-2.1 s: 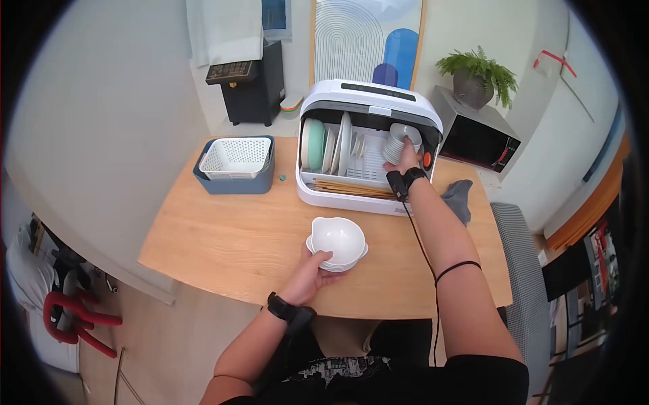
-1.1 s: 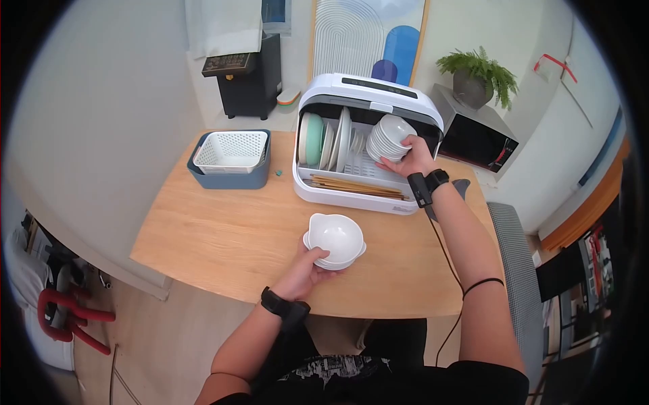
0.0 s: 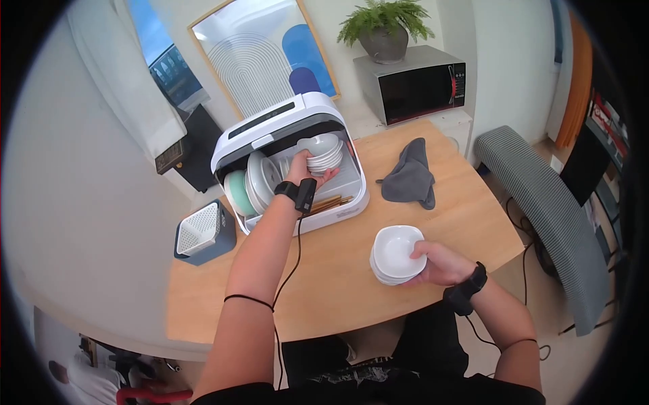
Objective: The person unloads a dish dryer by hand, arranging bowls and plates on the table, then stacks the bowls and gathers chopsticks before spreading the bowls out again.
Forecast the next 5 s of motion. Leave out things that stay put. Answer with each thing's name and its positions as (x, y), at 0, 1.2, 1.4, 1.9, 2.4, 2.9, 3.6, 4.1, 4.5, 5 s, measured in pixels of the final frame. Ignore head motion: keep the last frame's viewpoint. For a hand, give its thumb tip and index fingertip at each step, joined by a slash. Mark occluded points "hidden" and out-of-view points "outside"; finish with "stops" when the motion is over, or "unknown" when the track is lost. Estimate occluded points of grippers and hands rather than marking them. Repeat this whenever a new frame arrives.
white square bowl: (399, 251) (359, 248) (360, 247) (341, 249) (313, 258) (300, 262) (383, 250) (371, 262) stops
white square bowl: hidden hidden hidden hidden hidden hidden (310, 262) (264, 275) (277, 280) (271, 281)
white square bowl: hidden hidden hidden hidden hidden hidden hidden (296, 275) (297, 264) (431, 231)
left hand: (315, 152)/(327, 152) (321, 154)/(326, 157) (319, 150)/(319, 152) (292, 200)/(298, 190) (313, 289)/(287, 255) (325, 292)/(296, 252) (330, 277)/(298, 235) (278, 281)/(247, 259) (297, 294)/(264, 262) (333, 279)/(309, 236)
right hand: (412, 255)/(395, 242) (373, 250)/(372, 241) (372, 252)/(373, 241) (354, 253)/(354, 241) (322, 272)/(330, 235) (293, 286)/(289, 234) (374, 269)/(383, 226) (300, 286)/(297, 243) (298, 277)/(302, 229) (416, 241)/(442, 208)

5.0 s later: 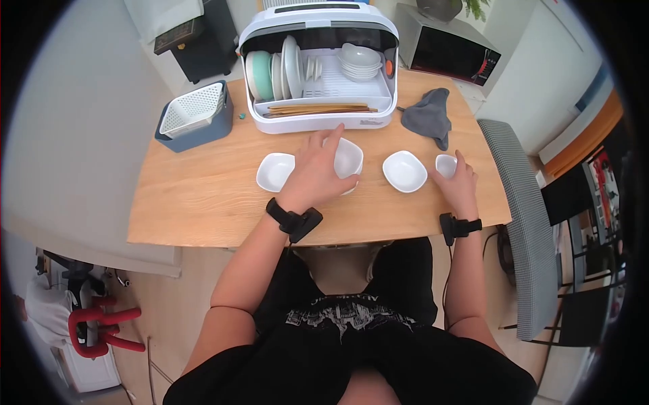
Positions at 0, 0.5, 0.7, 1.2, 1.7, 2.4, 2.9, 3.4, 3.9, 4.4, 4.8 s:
white square bowl: (343, 158) (260, 147) (230, 175) (239, 183) stops
white square bowl: hidden (334, 160) (334, 160) (335, 147) (482, 191) (474, 184) stops
white square bowl: hidden hidden hidden hidden (344, 160) (294, 201) (298, 215) (307, 205) stops
white square bowl: hidden hidden hidden hidden hidden (334, 163) (330, 158) (383, 205) (381, 188) stops
white square bowl: hidden hidden hidden hidden hidden hidden hidden (335, 165) (343, 165) (271, 171) (255, 221)
left hand: (356, 179)/(342, 127) (280, 160)/(252, 118) (245, 181)/(219, 155) (257, 179)/(228, 154) (356, 180)/(333, 133) (302, 223)/(288, 172) (308, 237)/(297, 190) (324, 211)/(310, 160) (344, 191)/(350, 138) (281, 197)/(272, 141) (263, 245)/(255, 197)
right hand: (431, 171)/(459, 152) (404, 160)/(427, 134) (333, 179)/(351, 133) (327, 169)/(348, 119) (469, 193)/(499, 180) (346, 184)/(359, 143) (324, 178)/(345, 125) (379, 227)/(398, 174) (375, 209)/(398, 162) (340, 186)/(354, 137) (328, 193)/(331, 140)

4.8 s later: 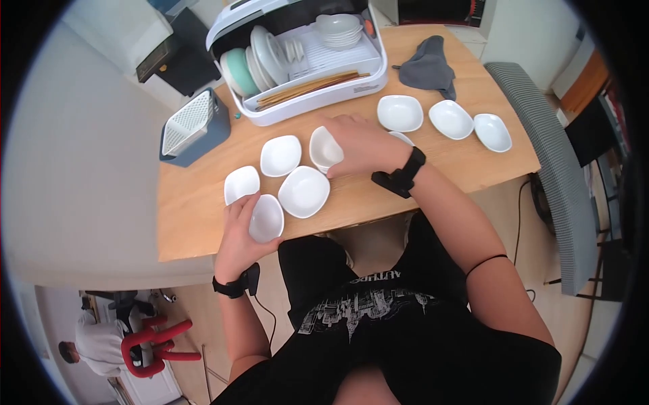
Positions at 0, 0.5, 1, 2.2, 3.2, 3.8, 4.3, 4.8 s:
white square bowl: (264, 218) (268, 201) (267, 187) stops
cream square bowl: (329, 147) (385, 121) (445, 153) (439, 143) stops
white square bowl: hidden (339, 143) (339, 143) (343, 140) (344, 138) (334, 133) (243, 181) (224, 209)
left hand: (278, 240)/(259, 194) (279, 222)/(263, 180) (278, 205)/(262, 165) (351, 168)/(344, 113) (354, 163)/(347, 109) (344, 163)/(337, 105) (263, 197)/(234, 157) (243, 217)/(216, 192)
right hand: (332, 173)/(323, 118) (382, 150)/(390, 90) (440, 175)/(451, 125) (602, 235)/(625, 197) unknown

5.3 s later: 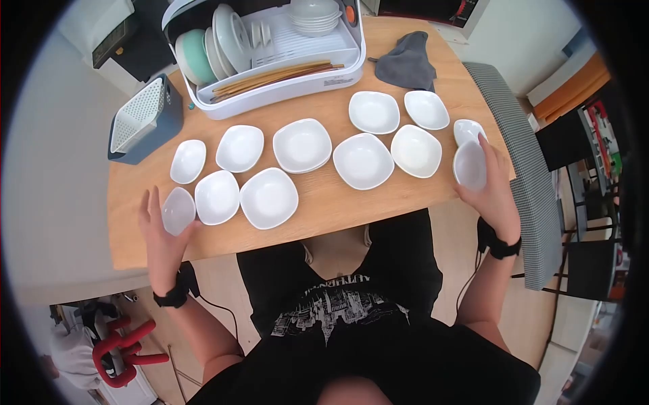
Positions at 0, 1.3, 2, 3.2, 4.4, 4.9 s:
white square bowl: (302, 144) (307, 104) (339, 106) (322, 115) stops
left hand: (190, 222)/(155, 186) (336, 131)/(310, 71) (360, 130)/(343, 81) (332, 126)/(306, 89) (164, 217)/(161, 212) (201, 227)/(162, 191)
right hand: (461, 187)/(482, 134) (461, 164)/(470, 142) (474, 161)/(475, 145) (593, 181)/(596, 138) (468, 155)/(471, 168) (415, 184)/(413, 130)

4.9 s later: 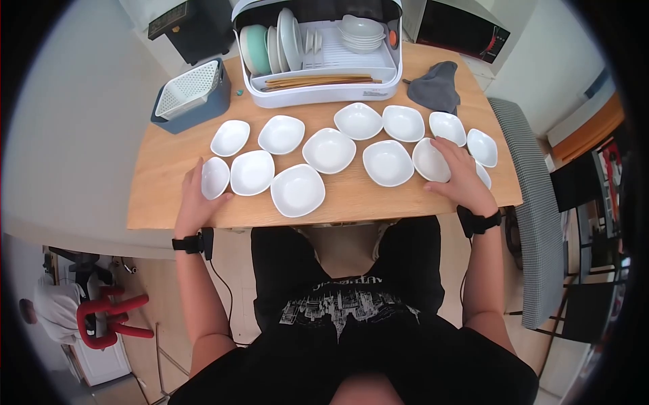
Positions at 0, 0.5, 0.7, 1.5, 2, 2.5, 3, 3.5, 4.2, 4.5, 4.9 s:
white square bowl: (404, 124) (404, 124) (404, 124) (404, 124) (404, 124) (404, 124) (404, 124) (404, 124) (409, 104) (443, 121) (439, 127)
white square bowl: (230, 138) (230, 138) (230, 138) (230, 138) (230, 138) (230, 138) (230, 138) (234, 136) (247, 121) (285, 120) (289, 123)
white square bowl: (251, 172) (251, 172) (251, 172) (251, 172) (254, 172) (244, 164) (302, 186) (284, 179) stops
cream square bowl: (432, 160) (431, 160) (444, 151) (380, 161) (386, 166) stops
white square bowl: (214, 178) (213, 179) (200, 182) (302, 186) (295, 189) (295, 189) hidden hidden hidden hidden hidden
white square bowl: (358, 120) (358, 120) (358, 120) (358, 120) (353, 123) (355, 115) (322, 153) (333, 147) stops
left hand: (230, 198)/(201, 158) (229, 191)/(196, 159) (222, 190)/(186, 165) (312, 209)/(294, 156) (255, 198)/(251, 154) (256, 187)/(236, 139) (313, 211)/(290, 160) (252, 151)/(230, 124) (263, 131)/(238, 106) (299, 138)/(280, 99) (302, 144)/(289, 104)
right hand: (430, 189)/(433, 142) (425, 182)/(426, 132) (430, 172)/(445, 120) (367, 175)/(386, 131) (368, 135)/(339, 105) (373, 134)/(340, 101) (342, 170)/(300, 132) (345, 156)/(326, 113) (406, 126)/(404, 89) (439, 141)/(438, 106) (438, 148)/(432, 110)

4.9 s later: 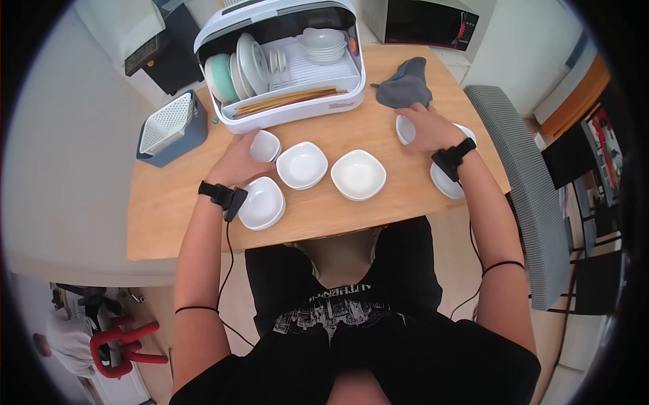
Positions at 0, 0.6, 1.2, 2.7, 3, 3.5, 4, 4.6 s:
white square bowl: (410, 128) (456, 131) (454, 164) (350, 168) (354, 167) (363, 169) (334, 131) (282, 144)
white square bowl: (252, 157) (227, 162) hidden hidden hidden hidden hidden hidden
white square bowl: (264, 146) (224, 158) (256, 197) (286, 150) (300, 148) (299, 153) (286, 157) hidden
left hand: (275, 166)/(259, 128) (238, 179)/(221, 139) (265, 221)/(252, 174) (295, 184)/(269, 121) (307, 181)/(285, 123) (311, 184)/(286, 129) (256, 157)/(271, 158) (280, 149)/(281, 146)
right hand: (410, 150)/(401, 111) (446, 147)/(454, 114) (450, 184)/(448, 142) (344, 196)/(337, 145) (348, 191)/(360, 139) (378, 173)/(374, 158) (355, 137)/(345, 121) (300, 138)/(295, 123)

